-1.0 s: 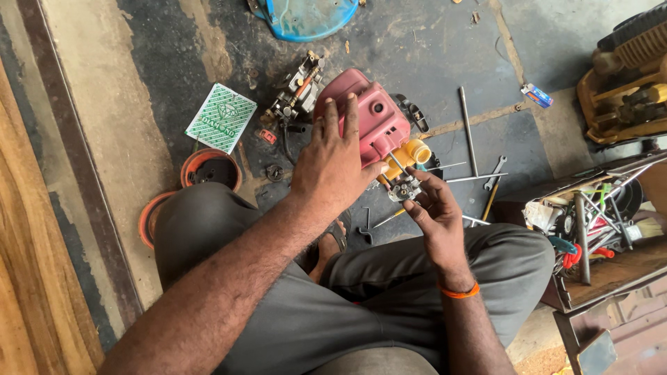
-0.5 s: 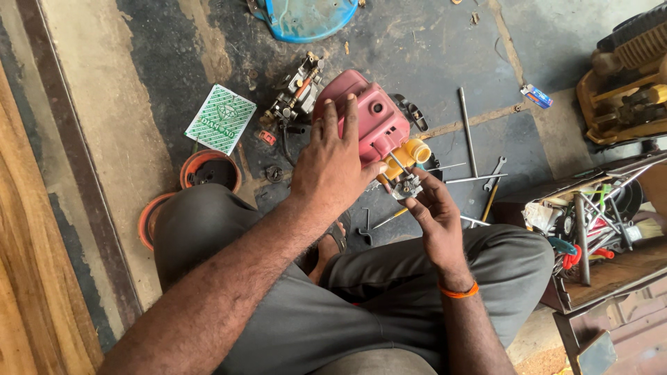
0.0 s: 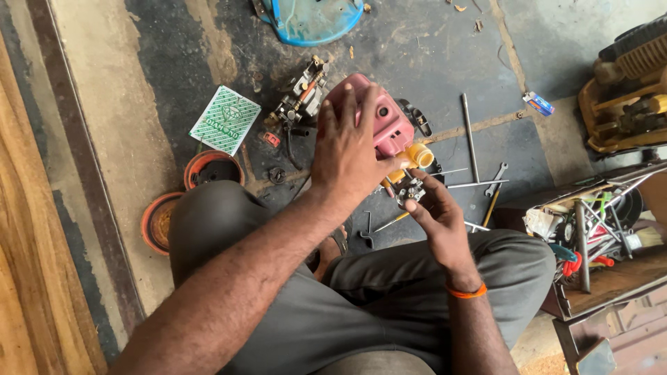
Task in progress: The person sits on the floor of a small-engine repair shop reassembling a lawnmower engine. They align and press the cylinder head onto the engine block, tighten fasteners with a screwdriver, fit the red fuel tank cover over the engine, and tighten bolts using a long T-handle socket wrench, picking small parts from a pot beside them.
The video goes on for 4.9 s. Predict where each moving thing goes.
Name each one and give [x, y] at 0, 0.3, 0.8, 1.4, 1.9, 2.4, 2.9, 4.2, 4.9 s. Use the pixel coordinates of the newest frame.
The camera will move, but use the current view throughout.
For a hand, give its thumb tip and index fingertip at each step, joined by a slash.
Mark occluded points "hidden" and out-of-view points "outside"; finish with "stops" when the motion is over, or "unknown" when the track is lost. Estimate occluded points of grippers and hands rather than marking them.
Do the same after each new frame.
left hand: [403, 168]/[369, 88] [411, 172]/[370, 90] [407, 172]/[374, 85] [380, 166]/[374, 83] [377, 169]/[380, 90] [380, 157]/[383, 85] [384, 173]/[387, 91] [387, 181]/[402, 97] [398, 167]/[404, 153]

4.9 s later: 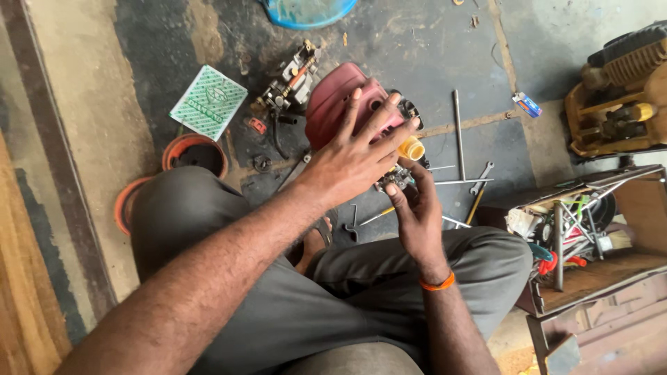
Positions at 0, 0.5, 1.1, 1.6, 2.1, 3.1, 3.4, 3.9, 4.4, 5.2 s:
small metal carburetor: [395, 179] [394, 173] [393, 159] [385, 160] stops
black plastic air filter housing: [198, 159] [198, 159] [198, 159] [198, 159] [198, 159] [198, 159] [198, 159] [198, 159] [195, 161] [84, 51]
left hand: [384, 160]/[390, 146] [376, 157]/[385, 149] [413, 167]/[426, 92] [384, 128]/[356, 71] [372, 81]/[327, 36] [222, 240]/[123, 205] [248, 217]/[217, 186] [175, 165]/[176, 151] [173, 155]/[173, 153] [22, 32]/[30, 48]
right hand: [389, 190]/[403, 162] [382, 184]/[403, 157] [380, 180]/[400, 150] [375, 175]/[409, 141] [410, 188]/[408, 187] [374, 196]/[377, 192] [383, 196]/[385, 196] [466, 213]/[481, 202] [488, 229]/[504, 226] [482, 235]/[497, 230]

